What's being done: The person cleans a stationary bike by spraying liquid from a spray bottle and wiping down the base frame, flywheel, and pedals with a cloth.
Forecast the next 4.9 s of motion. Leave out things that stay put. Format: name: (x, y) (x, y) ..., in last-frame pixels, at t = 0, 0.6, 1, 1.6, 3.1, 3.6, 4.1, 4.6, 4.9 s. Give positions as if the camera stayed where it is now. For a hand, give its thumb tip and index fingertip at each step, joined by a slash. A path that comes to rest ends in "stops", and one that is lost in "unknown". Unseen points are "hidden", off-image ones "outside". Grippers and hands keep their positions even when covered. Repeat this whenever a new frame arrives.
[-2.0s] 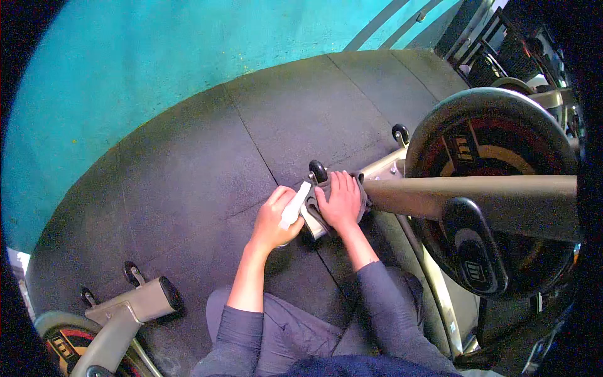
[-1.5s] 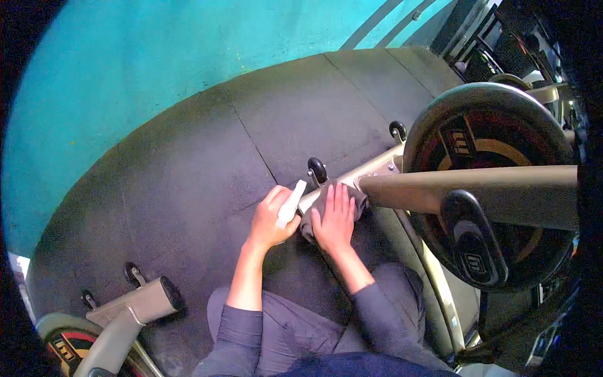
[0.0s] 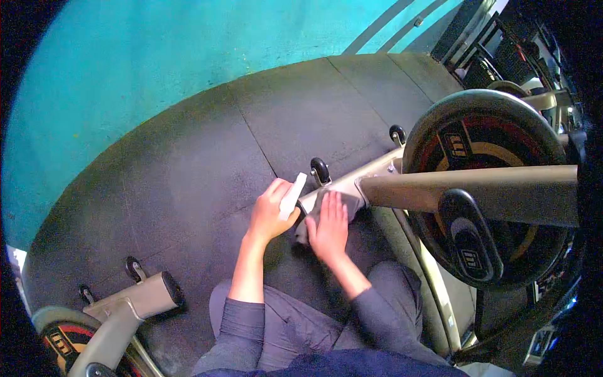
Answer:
clear spray bottle with white trigger head: (289, 205) (283, 202) (278, 199) (283, 200) (280, 201) (280, 202) (279, 201) (282, 202) (286, 209)
dark gray cleaning cloth: (325, 214) (319, 209) (321, 212) (315, 216) (319, 214) (312, 219) (317, 225) (320, 228) (321, 230)
left hand: (295, 206)/(296, 188) (290, 204)/(287, 185) (286, 202)/(281, 185) (289, 202)/(285, 190) (287, 203)/(283, 186) (287, 203)/(284, 187) (287, 203)/(283, 186) (288, 206)/(286, 188) (294, 212)/(296, 199)
right hand: (307, 218)/(328, 194) (285, 206)/(293, 200) (300, 230)/(307, 203) (291, 203)/(298, 195) (303, 233)/(300, 210) (289, 209)/(293, 193) (308, 235)/(312, 207) unknown

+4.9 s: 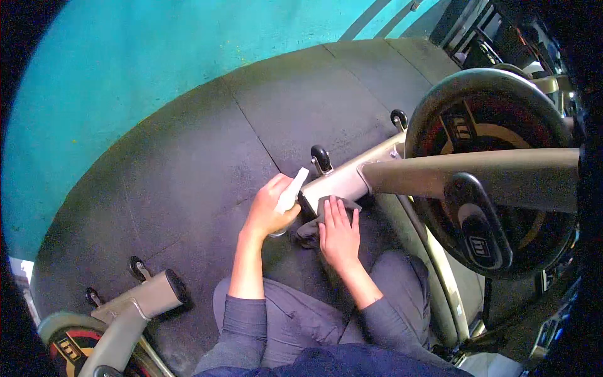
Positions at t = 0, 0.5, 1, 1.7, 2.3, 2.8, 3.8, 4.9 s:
dark gray cleaning cloth: (324, 220) (332, 193) (330, 203) (326, 210) (332, 197) (328, 207) (322, 212) (322, 209)
right hand: (321, 225)/(329, 201) (323, 175)/(338, 158) (318, 198)/(335, 175) (314, 212)/(335, 188) (323, 167)/(341, 152) (316, 215)/(335, 191) (304, 228)/(319, 200) (313, 228)/(309, 202)

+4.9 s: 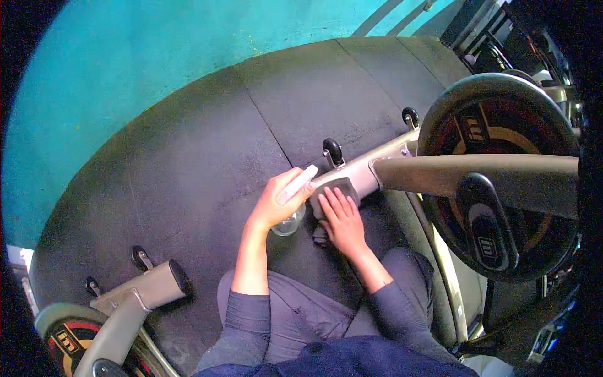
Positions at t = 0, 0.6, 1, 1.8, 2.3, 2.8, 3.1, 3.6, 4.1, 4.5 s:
dark gray cleaning cloth: (333, 203) (330, 195) (334, 201) (345, 187) (347, 195) (346, 187) (334, 209) (344, 192) (330, 202) (334, 203)
left hand: (313, 186)/(308, 184) (313, 187)/(308, 183) (316, 187)/(309, 184) (320, 189)/(313, 188) (319, 191)/(310, 189) (321, 188)/(313, 186) (320, 191)/(312, 186) stops
right hand: (323, 222)/(320, 195) (302, 190)/(310, 185) (322, 214)/(332, 186) (341, 178)/(354, 159) (338, 196)/(353, 174) (334, 179)/(349, 160) (316, 221)/(335, 196) (334, 166)/(348, 149) (306, 216)/(333, 186) (305, 218)/(328, 183)

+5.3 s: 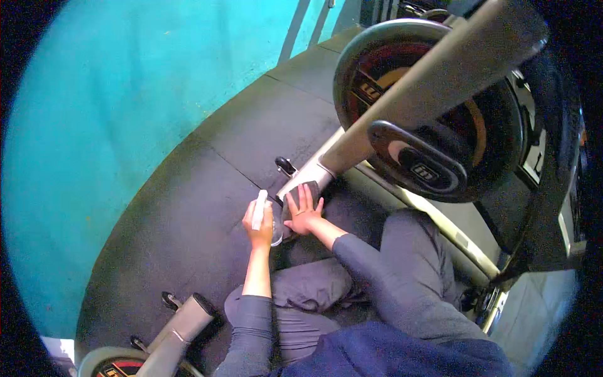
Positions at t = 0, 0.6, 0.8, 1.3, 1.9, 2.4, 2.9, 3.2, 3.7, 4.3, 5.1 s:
clear spray bottle with white trigger head: (263, 216) (264, 197) (259, 201) (267, 207) (274, 210) (270, 209) (261, 207) (256, 207) (256, 205) (261, 213) (261, 213)
dark gray cleaning cloth: (301, 203) (296, 201) (298, 192) (298, 189) (304, 201) (303, 192) (295, 204) (289, 202) (296, 198) (293, 199) (297, 209)
left hand: (265, 204)/(265, 204) (274, 195)/(272, 185) (268, 198)/(268, 188) (276, 208)/(275, 193) (279, 212)/(278, 190) (278, 209)/(274, 189) (268, 204)/(267, 188) (264, 203)/(260, 188) (264, 203)/(261, 187) (251, 227)/(245, 205) (219, 272)/(223, 273)
right hand: (283, 224)/(288, 192) (288, 208)/(296, 184) (289, 179)/(298, 160) (292, 172)/(296, 162) (300, 211)/(306, 186) (282, 180)/(296, 155) (291, 219)/(291, 190) (280, 215)/(276, 190) (271, 206)/(274, 202) (289, 208)/(282, 186) (294, 221)/(286, 200)

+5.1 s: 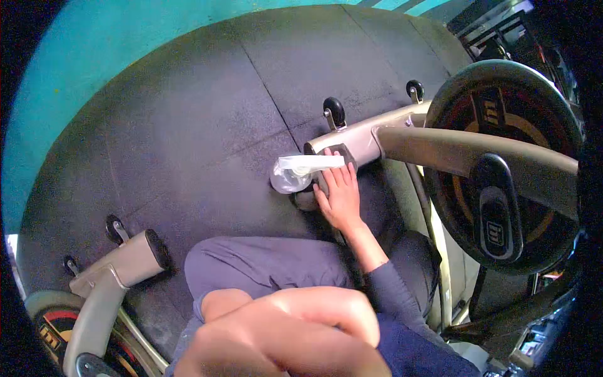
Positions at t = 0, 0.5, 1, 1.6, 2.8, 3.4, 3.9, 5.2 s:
clear spray bottle with white trigger head: (295, 171) (295, 171) (295, 171) (300, 161) (287, 147) (281, 150) (287, 153) (377, 206)
dark gray cleaning cloth: (329, 174) (324, 158) (335, 174) (343, 158) (327, 156) (325, 173) (326, 158) (381, 240)
left hand: outside outside/(469, 349) (274, 185)/(279, 144) (316, 164)/(320, 136) (300, 148)/(304, 139) (297, 152)/(300, 141) (301, 155)/(307, 140) (382, 202)/(399, 170)
right hand: (316, 187)/(322, 158) (305, 152)/(303, 137) (327, 190)/(338, 159) (331, 126)/(347, 115) (289, 141)/(303, 148) (310, 193)/(307, 166) (296, 145)/(308, 144) (410, 230)/(393, 220)

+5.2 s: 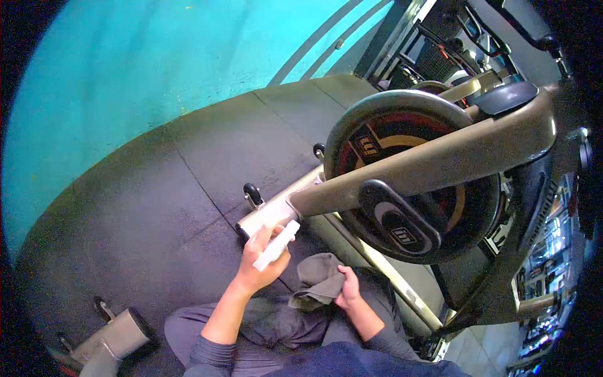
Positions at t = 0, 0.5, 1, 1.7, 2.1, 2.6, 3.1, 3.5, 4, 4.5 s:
clear spray bottle with white trigger head: (273, 250) (275, 258) (254, 254) (244, 252) (238, 249) stops
dark gray cleaning cloth: (318, 281) (431, 254) (439, 176) (367, 197) (305, 205) (318, 215) (304, 205) (320, 208) (301, 209) (319, 208)
left hand: (285, 248)/(284, 222) (285, 257)/(287, 225) (264, 254)/(267, 232) (255, 252)/(256, 231) (249, 249)/(250, 230) (248, 250)/(250, 232) (246, 250)/(248, 229) (241, 250)/(245, 226) (246, 251)/(249, 230) (244, 252)/(249, 231)
right hand: (339, 265)/(323, 262) (475, 251)/(461, 231) (418, 170)/(428, 133) (338, 186)/(341, 170) (297, 212)/(291, 191) (319, 201)/(323, 172) (299, 210)/(292, 188) (320, 189)/(325, 161) (280, 222)/(278, 198) (304, 184)/(316, 152)

